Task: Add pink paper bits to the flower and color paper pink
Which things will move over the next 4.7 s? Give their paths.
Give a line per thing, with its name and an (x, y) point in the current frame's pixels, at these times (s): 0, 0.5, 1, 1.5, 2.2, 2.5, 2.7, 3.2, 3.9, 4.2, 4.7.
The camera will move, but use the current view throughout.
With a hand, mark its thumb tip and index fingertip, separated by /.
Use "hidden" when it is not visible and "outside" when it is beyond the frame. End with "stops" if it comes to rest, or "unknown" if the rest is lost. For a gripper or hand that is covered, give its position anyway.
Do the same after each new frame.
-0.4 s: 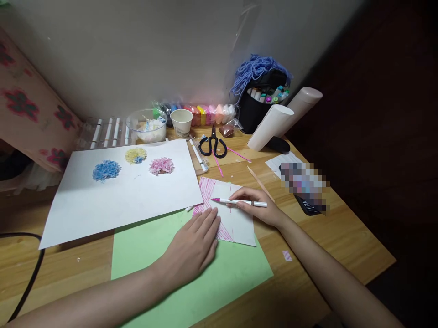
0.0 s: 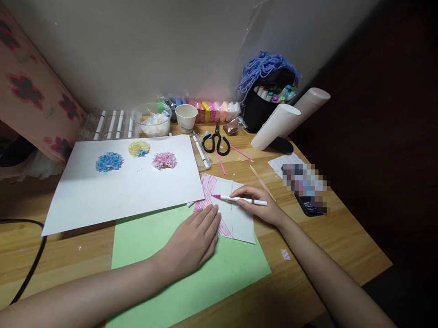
white marker with pink tip: (240, 200) (241, 200) (242, 197) (245, 189) (246, 187) (247, 188) (247, 190) (248, 192) (247, 196) (244, 199) (242, 204)
right hand: (237, 201)/(230, 198) (238, 201)/(232, 198) (239, 199)/(234, 193) (241, 190)/(238, 185) (242, 188)/(238, 184) (243, 187)/(240, 184) (243, 188)/(240, 186) (245, 190)/(241, 188) (243, 195)/(239, 194) (240, 201)/(235, 199) (239, 205)/(233, 202)

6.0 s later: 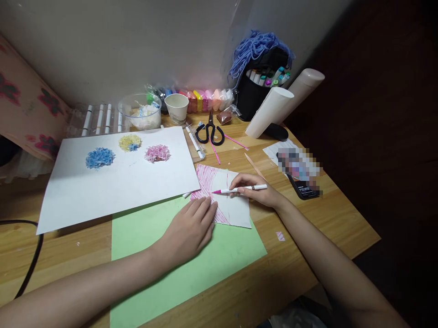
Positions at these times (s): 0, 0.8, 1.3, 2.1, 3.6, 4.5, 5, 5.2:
white marker with pink tip: (240, 190) (244, 192) (248, 200) (257, 171) (243, 179) (245, 178) (246, 182) (242, 187)
right hand: (236, 190)/(232, 190) (238, 187)/(237, 194) (240, 191)/(242, 202) (254, 169)/(242, 168) (231, 180)/(231, 176) (239, 176)/(234, 173) (238, 181)/(234, 177) (236, 188)/(231, 185)

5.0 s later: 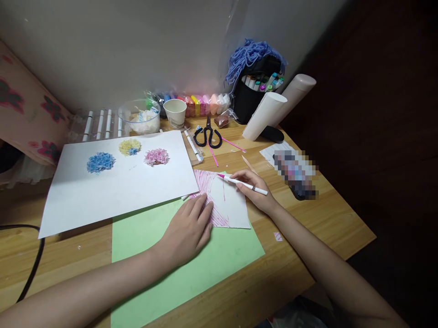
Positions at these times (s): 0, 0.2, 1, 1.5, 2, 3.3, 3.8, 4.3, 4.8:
white marker with pink tip: (243, 184) (239, 189) (242, 190) (245, 181) (241, 187) (240, 193) (241, 191) (243, 194) (247, 199)
right hand: (235, 183)/(232, 179) (233, 190)/(228, 187) (234, 187)/(230, 187) (237, 179)/(234, 178) (235, 183)/(232, 186) (234, 187)/(231, 193) (237, 185)/(232, 192) (239, 185)/(235, 197) (239, 189)/(239, 204)

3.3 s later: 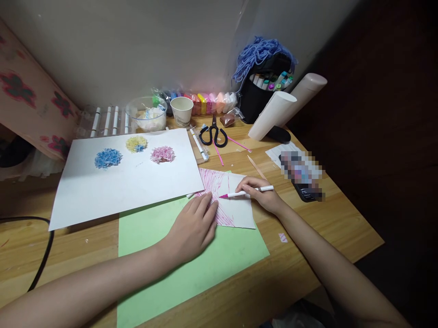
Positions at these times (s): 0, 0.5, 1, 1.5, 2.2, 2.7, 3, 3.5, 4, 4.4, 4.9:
white marker with pink tip: (246, 192) (247, 191) (250, 193) (253, 199) (254, 195) (256, 178) (253, 186) (253, 178) (251, 181) (251, 184) (252, 178)
left hand: (216, 222)/(218, 203) (215, 221)/(219, 199) (216, 220)/(219, 199) (216, 220)/(219, 199) (219, 233)/(227, 216) stops
right hand: (240, 187)/(236, 192) (243, 184)/(238, 192) (246, 185)/(241, 196) (246, 188)/(245, 204) (248, 184)/(246, 199) (254, 169)/(246, 178) (249, 176)/(243, 186) (249, 172)/(244, 176) (246, 176)/(241, 179) (246, 177)/(242, 183) (248, 172)/(244, 175)

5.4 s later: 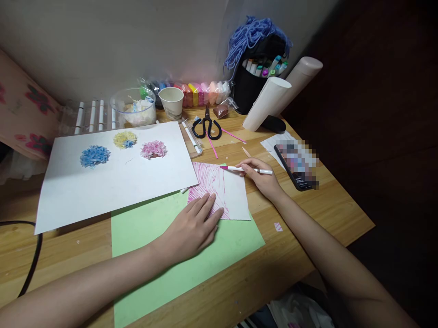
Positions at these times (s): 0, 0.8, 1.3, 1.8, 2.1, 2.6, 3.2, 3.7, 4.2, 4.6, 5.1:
white marker with pink tip: (246, 169) (248, 170) (249, 171) (249, 174) (248, 173) (248, 171) (249, 178) (249, 178) (244, 181) stops
right hand: (241, 165)/(238, 168) (244, 163)/(240, 169) (245, 163)/(240, 169) (245, 164)/(241, 173) (244, 163)/(239, 172) (244, 163)/(240, 171) (243, 168)/(239, 178) (245, 169)/(240, 180) (239, 175)/(234, 182) (237, 177)/(230, 182) (238, 174)/(232, 179)

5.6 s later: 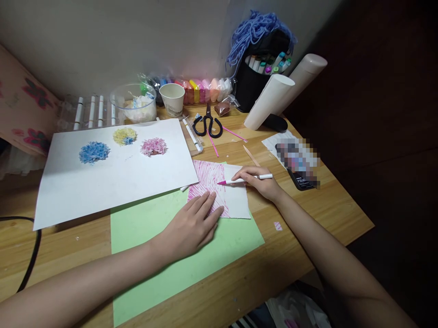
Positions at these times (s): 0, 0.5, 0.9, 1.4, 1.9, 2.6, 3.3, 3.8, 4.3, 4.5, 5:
white marker with pink tip: (245, 179) (246, 181) (248, 178) (249, 180) (245, 181) (247, 184) (249, 184) (255, 162) (259, 170) (244, 188) (231, 195)
small white marker cap: (184, 188) (184, 188) (184, 188) (184, 188) (184, 188) (184, 188) (184, 188) (184, 188) (193, 182) (197, 180) (192, 194)
left hand: (214, 224)/(222, 208) (215, 224)/(222, 208) (215, 225)/(222, 208) (215, 224)/(222, 208) (215, 224)/(223, 208) (215, 224)/(223, 208) (214, 223)/(222, 207) (214, 221)/(224, 200) (187, 185)/(186, 187) (195, 189)/(192, 188) (197, 196)/(190, 195)
right hand: (239, 173)/(233, 179) (241, 173)/(235, 181) (243, 172)/(237, 181) (243, 171)/(238, 182) (239, 175)/(233, 183) (240, 176)/(236, 187) (243, 174)/(238, 187) (255, 157)/(245, 158) (254, 166)/(243, 167) (242, 187)/(230, 185) (229, 196)/(220, 193)

